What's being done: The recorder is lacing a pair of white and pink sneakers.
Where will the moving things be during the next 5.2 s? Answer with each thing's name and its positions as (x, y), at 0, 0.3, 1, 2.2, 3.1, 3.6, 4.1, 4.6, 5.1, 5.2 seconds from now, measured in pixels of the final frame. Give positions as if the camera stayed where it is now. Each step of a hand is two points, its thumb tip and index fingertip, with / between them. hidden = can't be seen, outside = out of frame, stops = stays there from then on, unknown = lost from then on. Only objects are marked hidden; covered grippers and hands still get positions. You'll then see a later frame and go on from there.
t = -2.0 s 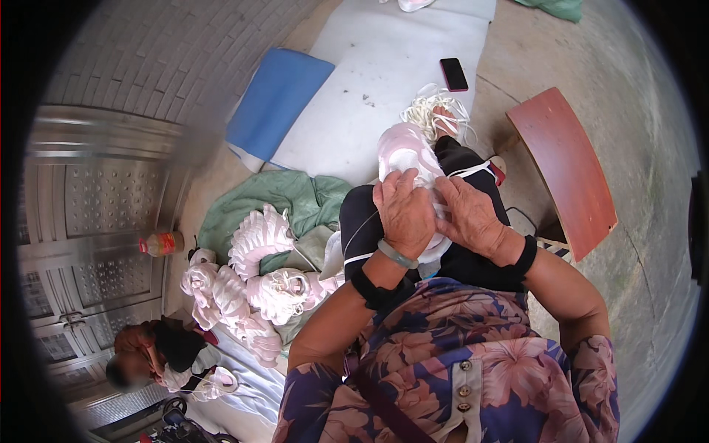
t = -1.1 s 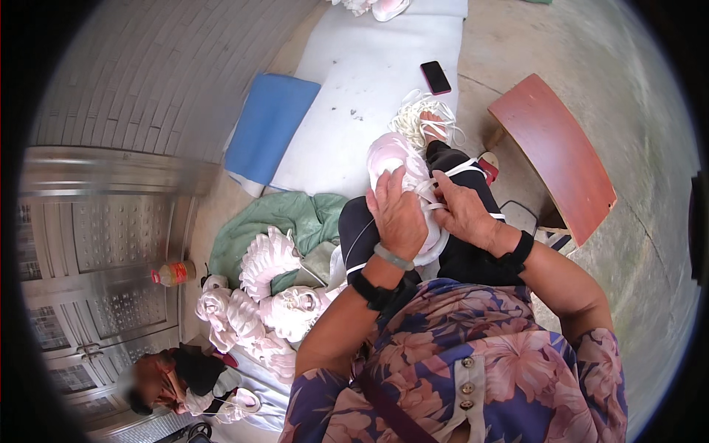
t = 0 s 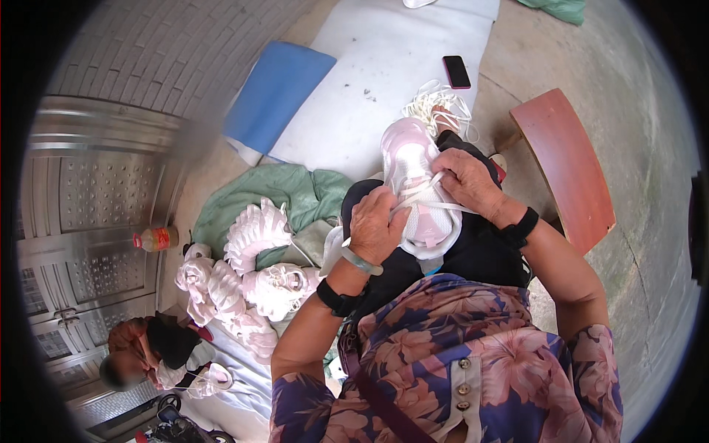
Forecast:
white shoelace: (419, 194) (422, 194) (423, 202) (424, 200) (425, 189) (430, 191) (428, 191) (423, 189) (435, 188) (439, 187)
left hand: (404, 212)/(393, 202) (406, 213)/(395, 212) (350, 289)/(348, 292) (416, 232)/(395, 201) (424, 199)/(403, 196) (429, 189)/(414, 205) (415, 205)/(415, 202) (370, 221)/(375, 217) (317, 272)/(319, 270) (309, 276)/(310, 274)
right hand: (445, 173)/(436, 163) (462, 177)/(461, 178) (455, 205)/(453, 186) (443, 215)/(453, 189) (437, 207)/(454, 188) (436, 210)/(450, 188) (438, 212)/(450, 181) (470, 180)/(473, 181) (543, 200)/(532, 187) (566, 203)/(561, 191)

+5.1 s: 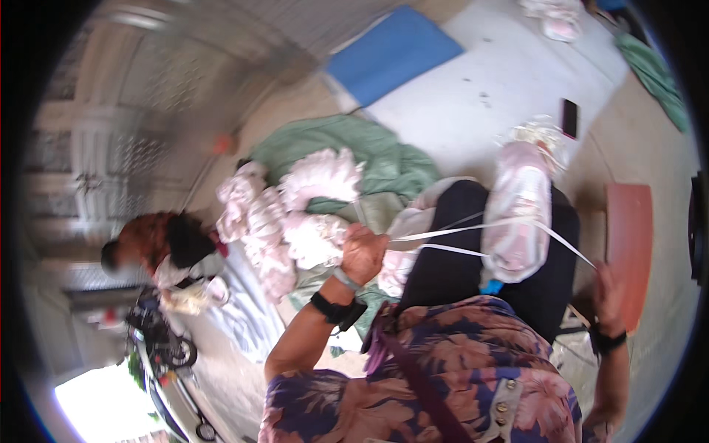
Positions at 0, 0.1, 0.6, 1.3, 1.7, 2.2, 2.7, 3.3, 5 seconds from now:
white shoelace: (523, 220) (526, 221) (520, 219) (523, 221) (522, 218) (512, 220) (510, 209) (510, 214) (515, 214)
left hand: (383, 245)/(386, 244) (374, 245)/(375, 244) (387, 246)/(391, 228) (401, 253)/(404, 250) (305, 247)/(310, 242) (389, 232)/(391, 240) (493, 200)/(494, 212) (488, 216)/(492, 217) (502, 223)/(491, 216)
right hand: (599, 278)/(597, 263) (612, 291)/(614, 278) (633, 321)/(638, 313) (640, 325)/(641, 316) (652, 312)/(653, 304) (580, 283)/(578, 284) (541, 207)/(540, 212) (550, 224)/(547, 228) unknown

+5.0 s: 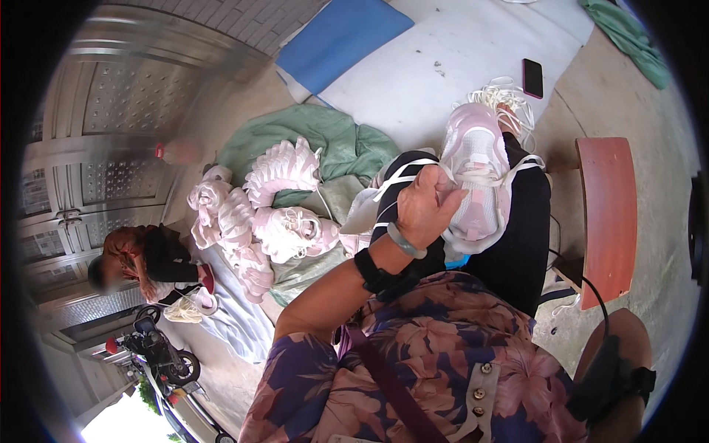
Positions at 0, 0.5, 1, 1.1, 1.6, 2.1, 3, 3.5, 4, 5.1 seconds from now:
white shoelace: (476, 182) (476, 183) (477, 178) (473, 180) (455, 181) (475, 189) (464, 177) (460, 179) (457, 179) (478, 193)
left hand: (458, 193)/(445, 186) (459, 218)/(456, 182) (451, 207)/(446, 175) (450, 209)/(445, 177) (444, 202)/(449, 179) (442, 206)/(449, 181) (442, 180)/(439, 172) (421, 149)/(426, 171) (411, 181)/(404, 183) (458, 198)/(457, 179)

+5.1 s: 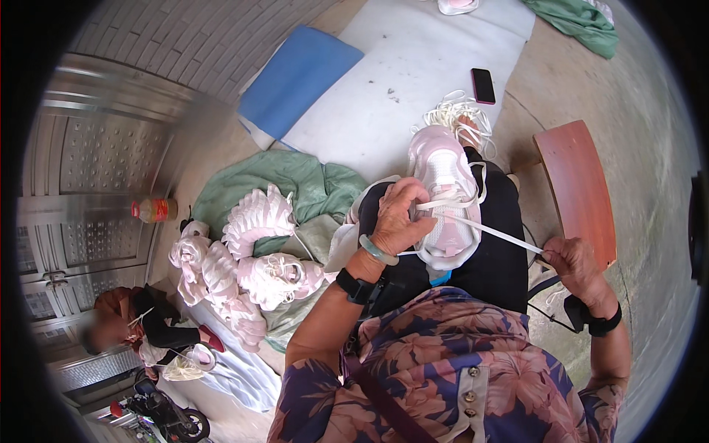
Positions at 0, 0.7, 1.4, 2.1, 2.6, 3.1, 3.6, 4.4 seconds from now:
white and pink sneaker: (444, 196) (443, 198) (447, 192) (448, 193) (444, 199) (427, 198) (436, 198) (444, 196)
white shoelace: (446, 209) (447, 208) (461, 202) (462, 206) (427, 209) (429, 204) (449, 207) (445, 206)
left hand: (429, 220)/(424, 202) (426, 220)/(421, 205) (455, 206)/(453, 198) (447, 206)/(446, 204) (275, 279)/(270, 276) (404, 228)/(402, 220) (430, 223)/(422, 220) (406, 240)/(406, 244)
right hand: (548, 256)/(552, 257) (540, 270)/(547, 262) (465, 224)/(473, 194) (471, 225)/(474, 194) (468, 233)/(466, 204) (464, 217)/(467, 209) (480, 197)/(473, 189) (468, 195)/(468, 205)

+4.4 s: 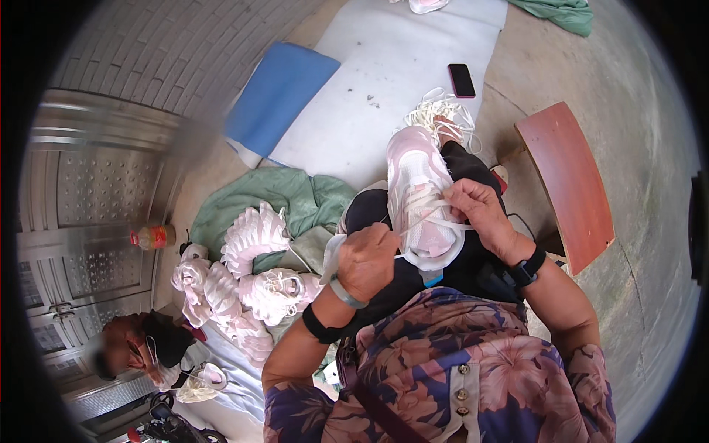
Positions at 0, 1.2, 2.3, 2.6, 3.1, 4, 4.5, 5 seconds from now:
white shoelace: (425, 207) (413, 232) (442, 205) (440, 206) (442, 206) (506, 239) (504, 249) (411, 206)
left hand: (390, 245)/(390, 248) (379, 265)/(395, 250) (481, 235)/(490, 213) (479, 229)/(486, 210) (494, 265)/(505, 259) (486, 235)/(502, 218) (480, 259)/(474, 250) (177, 120)/(253, 201)
right hand: (448, 193)/(449, 203) (407, 216)/(403, 212) (671, 184)/(663, 161) (665, 186)/(657, 172) (654, 191)/(647, 178) (573, 251)/(570, 240) (574, 262)/(573, 248) (557, 244)/(545, 233)

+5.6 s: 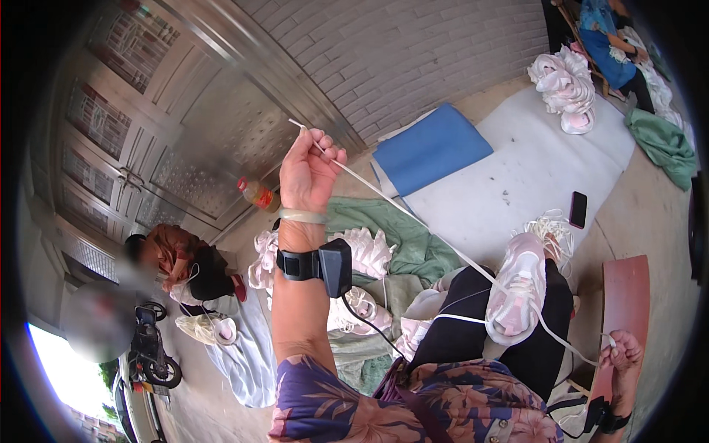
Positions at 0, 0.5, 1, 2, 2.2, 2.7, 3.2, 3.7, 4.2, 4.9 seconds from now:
white shoelace: (514, 292) (514, 301) (521, 296) (523, 295) (523, 293) (524, 291) (524, 292) (525, 293) (529, 302) (522, 297)
left hand: (305, 130)/(318, 137) (401, 220)/(407, 222) (496, 299)/(498, 299) (505, 311)/(504, 309) (508, 310)/(510, 309) (508, 309)/(510, 306) (508, 311)/(510, 304) (515, 305)/(514, 302) (510, 308)/(513, 302) (505, 307)/(499, 299)
right hand: (615, 345)/(613, 337) (617, 351)/(618, 339) (551, 321)/(547, 322) (538, 315)/(537, 306) (526, 321)/(526, 309) (531, 312)/(532, 300) (531, 315)/(532, 302) (529, 314)/(531, 304) (549, 318)/(552, 316) (535, 315)/(536, 311)

